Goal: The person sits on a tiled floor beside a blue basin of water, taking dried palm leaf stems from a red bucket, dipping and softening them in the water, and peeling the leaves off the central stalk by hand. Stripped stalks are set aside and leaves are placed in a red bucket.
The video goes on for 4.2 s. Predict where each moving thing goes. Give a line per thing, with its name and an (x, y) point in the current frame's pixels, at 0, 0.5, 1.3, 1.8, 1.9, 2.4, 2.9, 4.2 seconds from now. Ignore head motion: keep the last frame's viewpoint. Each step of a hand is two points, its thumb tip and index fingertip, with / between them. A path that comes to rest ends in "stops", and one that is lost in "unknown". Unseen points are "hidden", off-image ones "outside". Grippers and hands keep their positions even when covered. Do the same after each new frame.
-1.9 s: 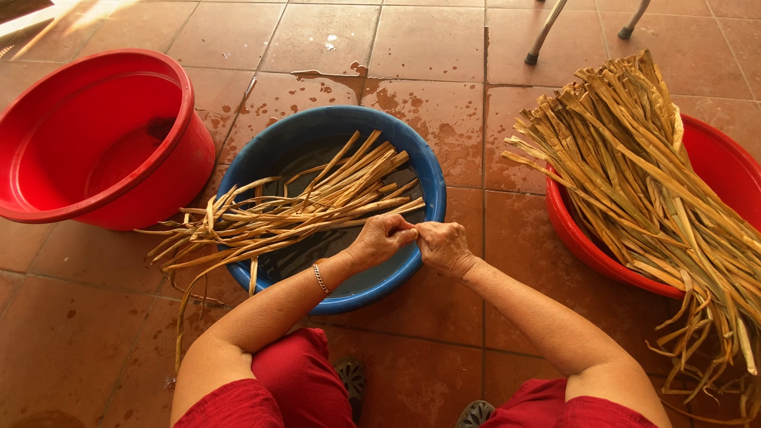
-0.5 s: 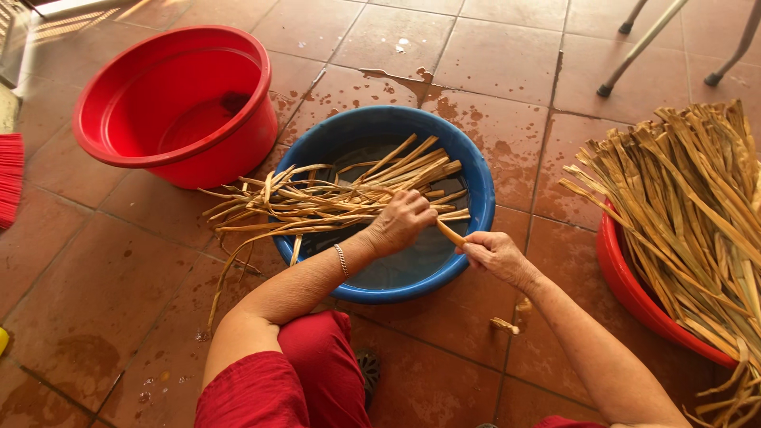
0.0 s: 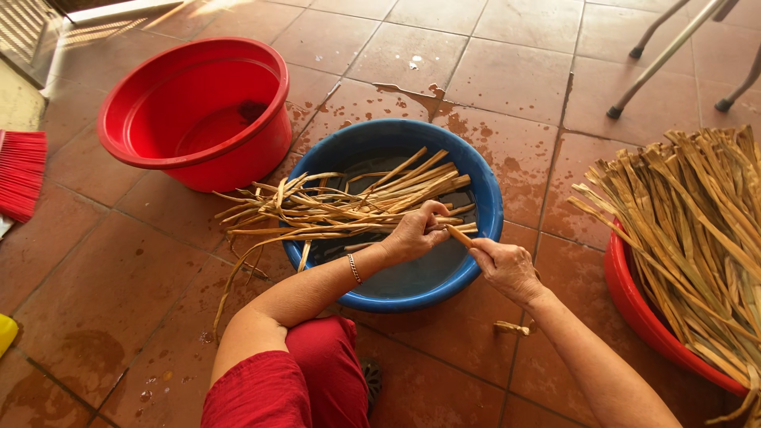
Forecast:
dried tan plant stalk: (457, 234) (470, 245) (466, 243) (456, 246) (450, 243) (417, 249) (394, 278) (428, 236)
left hand: (447, 234)/(444, 225) (466, 249)/(460, 246) (467, 254)/(461, 250) (441, 250)/(447, 247) (435, 243)/(436, 241) (375, 256)/(377, 250) (358, 282)/(361, 276) (437, 224)/(441, 218)
right hand: (473, 249)/(471, 243) (478, 246)/(475, 241) (469, 244)/(466, 241) (457, 250)/(457, 246) (462, 253)/(462, 243) (470, 253)/(459, 242) (410, 276)/(412, 273) (463, 201)/(460, 204)

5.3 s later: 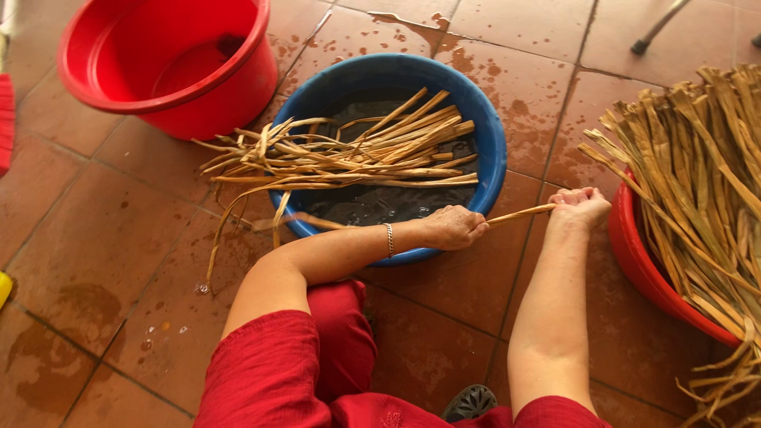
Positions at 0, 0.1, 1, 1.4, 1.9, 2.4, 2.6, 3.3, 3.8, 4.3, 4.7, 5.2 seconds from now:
dried tan plant stalk: (497, 220) (499, 224) (486, 238) (411, 207) (406, 229) (415, 215) (420, 217) (404, 195) (400, 205) (413, 214) (433, 213) (337, 211)
dried tan plant stalk: (375, 182) (375, 182) (375, 182) (375, 182) (422, 170) (443, 170) (447, 171) (426, 159) (420, 156) (423, 176) (413, 193) (433, 191)
left hand: (487, 226)/(476, 231) (484, 232)/(473, 236) (371, 231)/(365, 226) (350, 211)/(355, 206) (406, 205)/(413, 194) (419, 183)/(421, 177) (421, 194)/(421, 178) (400, 160)/(408, 151) (413, 176)/(407, 170) (404, 185)/(409, 182) (417, 201)/(418, 195) (429, 213)/(437, 188)
right hand: (596, 179)/(589, 191) (607, 188)/(600, 199) outside/(733, 266) (546, 170)/(535, 170) (457, 193)/(451, 194) (505, 172)/(511, 164) (500, 173)/(495, 169) (447, 197)/(444, 183) (432, 197)/(431, 184) (445, 195)/(443, 194) (439, 195)/(439, 189) (438, 196)/(436, 190)

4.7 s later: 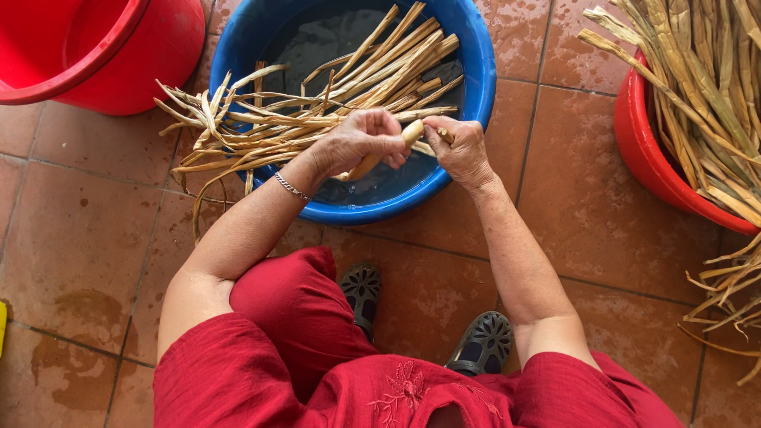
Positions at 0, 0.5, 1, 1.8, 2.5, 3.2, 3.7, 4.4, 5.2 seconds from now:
dried tan plant stalk: (419, 149) (312, 168) (304, 169) (361, 159) (407, 152) (400, 143) hidden hidden (395, 133)
dried tan plant stalk: (386, 149) (411, 140) (405, 131) (398, 124) (403, 125) (404, 121) (416, 130) (400, 129) (391, 121)
left hand: (399, 139)/(399, 132) (414, 150)/(418, 119) (403, 130)/(399, 130) (389, 132)/(402, 105) (383, 128)/(383, 135) (393, 124)/(394, 118) (413, 142)/(418, 113) (400, 127)/(396, 123) (373, 125)/(385, 96)
right hand: (423, 126)/(421, 119) (422, 129)/(418, 121) (407, 135)/(406, 134) (426, 127)/(416, 107) (438, 117)/(432, 118) (429, 125)/(426, 119) (425, 122)/(420, 114) (403, 129)/(399, 122) (418, 127)/(411, 117)

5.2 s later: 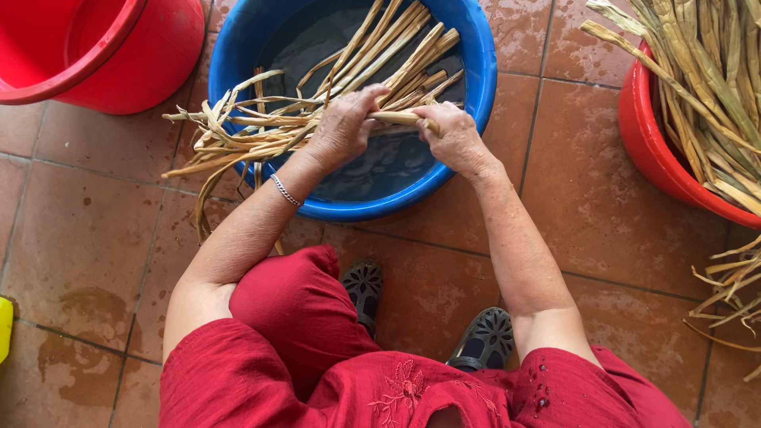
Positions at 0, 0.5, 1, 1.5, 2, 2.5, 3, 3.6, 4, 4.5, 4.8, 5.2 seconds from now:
dried tan plant stalk: (395, 130) (391, 151) (383, 143) hidden hidden hidden (388, 139) (387, 141) (390, 132) (380, 129) stops
dried tan plant stalk: (390, 117) (393, 120) (392, 114) (401, 125) (408, 133) (392, 133) (388, 106) (389, 114) (387, 109) (395, 129) (402, 141) (393, 146)
left hand: (373, 121)/(384, 92) (379, 112)/(372, 112) (384, 113)/(376, 99) (393, 124)/(393, 117) (407, 137)/(412, 124) (390, 129)/(389, 130) (369, 124)/(367, 117) (365, 112)/(371, 105) (382, 114)/(372, 107) (389, 126)/(390, 121) (404, 149)/(407, 139) (393, 150)/(391, 144)
right hand: (418, 123)/(411, 112) (418, 125)/(415, 123) (410, 128)/(406, 117) (414, 124)/(413, 118) (408, 127)/(407, 125) (396, 138)/(398, 140) (447, 83)/(447, 63) (413, 121)/(410, 121) (406, 123)/(404, 116) (406, 132)/(405, 129) (408, 136)/(404, 135) (398, 148)/(395, 146)

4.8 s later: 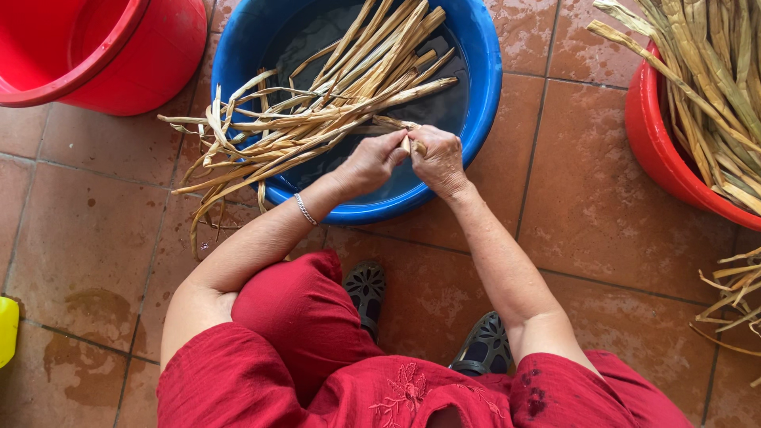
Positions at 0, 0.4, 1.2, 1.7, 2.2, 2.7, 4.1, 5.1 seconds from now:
dried tan plant stalk: (378, 130) (377, 131) (393, 136) (416, 160) (413, 179) (400, 204) (484, 138) (494, 165)
dried tan plant stalk: (405, 143) (396, 147) (376, 84) (378, 156) (398, 154) (383, 174) (478, 136) (479, 148)
left hand: (408, 151)/(410, 140) (396, 151)/(394, 146) (356, 80)/(357, 78) (339, 160)/(344, 161) (374, 171)/(376, 139) (360, 187)/(360, 178) (454, 153)/(447, 154) (411, 186)/(408, 182)
right hand: (411, 138)/(407, 136) (402, 149)/(398, 147) (455, 92)/(438, 119) (470, 82)/(433, 80) (426, 98)/(436, 90) (400, 148)/(402, 146) (594, 47)/(578, 53) unknown

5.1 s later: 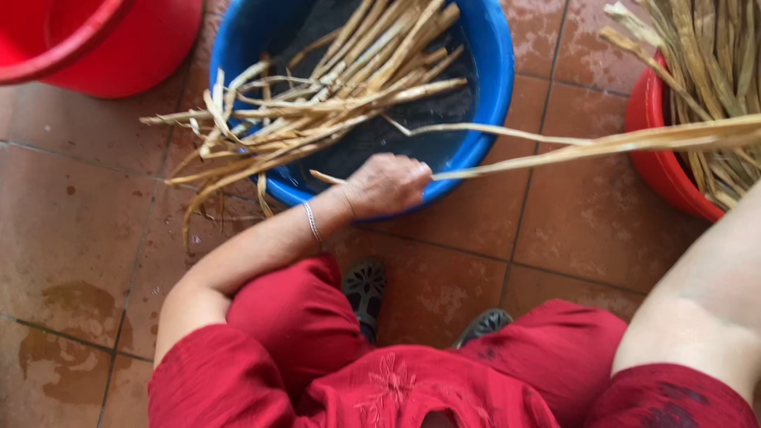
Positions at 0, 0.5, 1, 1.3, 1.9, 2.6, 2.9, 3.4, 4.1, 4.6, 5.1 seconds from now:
dried tan plant stalk: (499, 166) (456, 139) (450, 165) (447, 161) (439, 167) (430, 166) (407, 173) (406, 164) (393, 167) stops
dried tan plant stalk: (484, 149) (486, 156) (463, 151) (454, 143) (445, 137) (434, 133) (392, 133) (392, 135) stops
thick dried tan plant stalk: (363, 106) (372, 98) (428, 87) (427, 92) (427, 101) (417, 119) (369, 81) (373, 90) (371, 75) (376, 95) (386, 101)
left hand: (415, 185)/(412, 180) (385, 124)/(390, 116) (410, 105)/(415, 101) (418, 98)/(426, 84) (416, 105)/(418, 93) (401, 116)/(400, 119) (366, 95)/(359, 73) (348, 93)/(351, 97) (353, 77)/(357, 61) (353, 100)/(356, 102) (380, 116)/(389, 85)

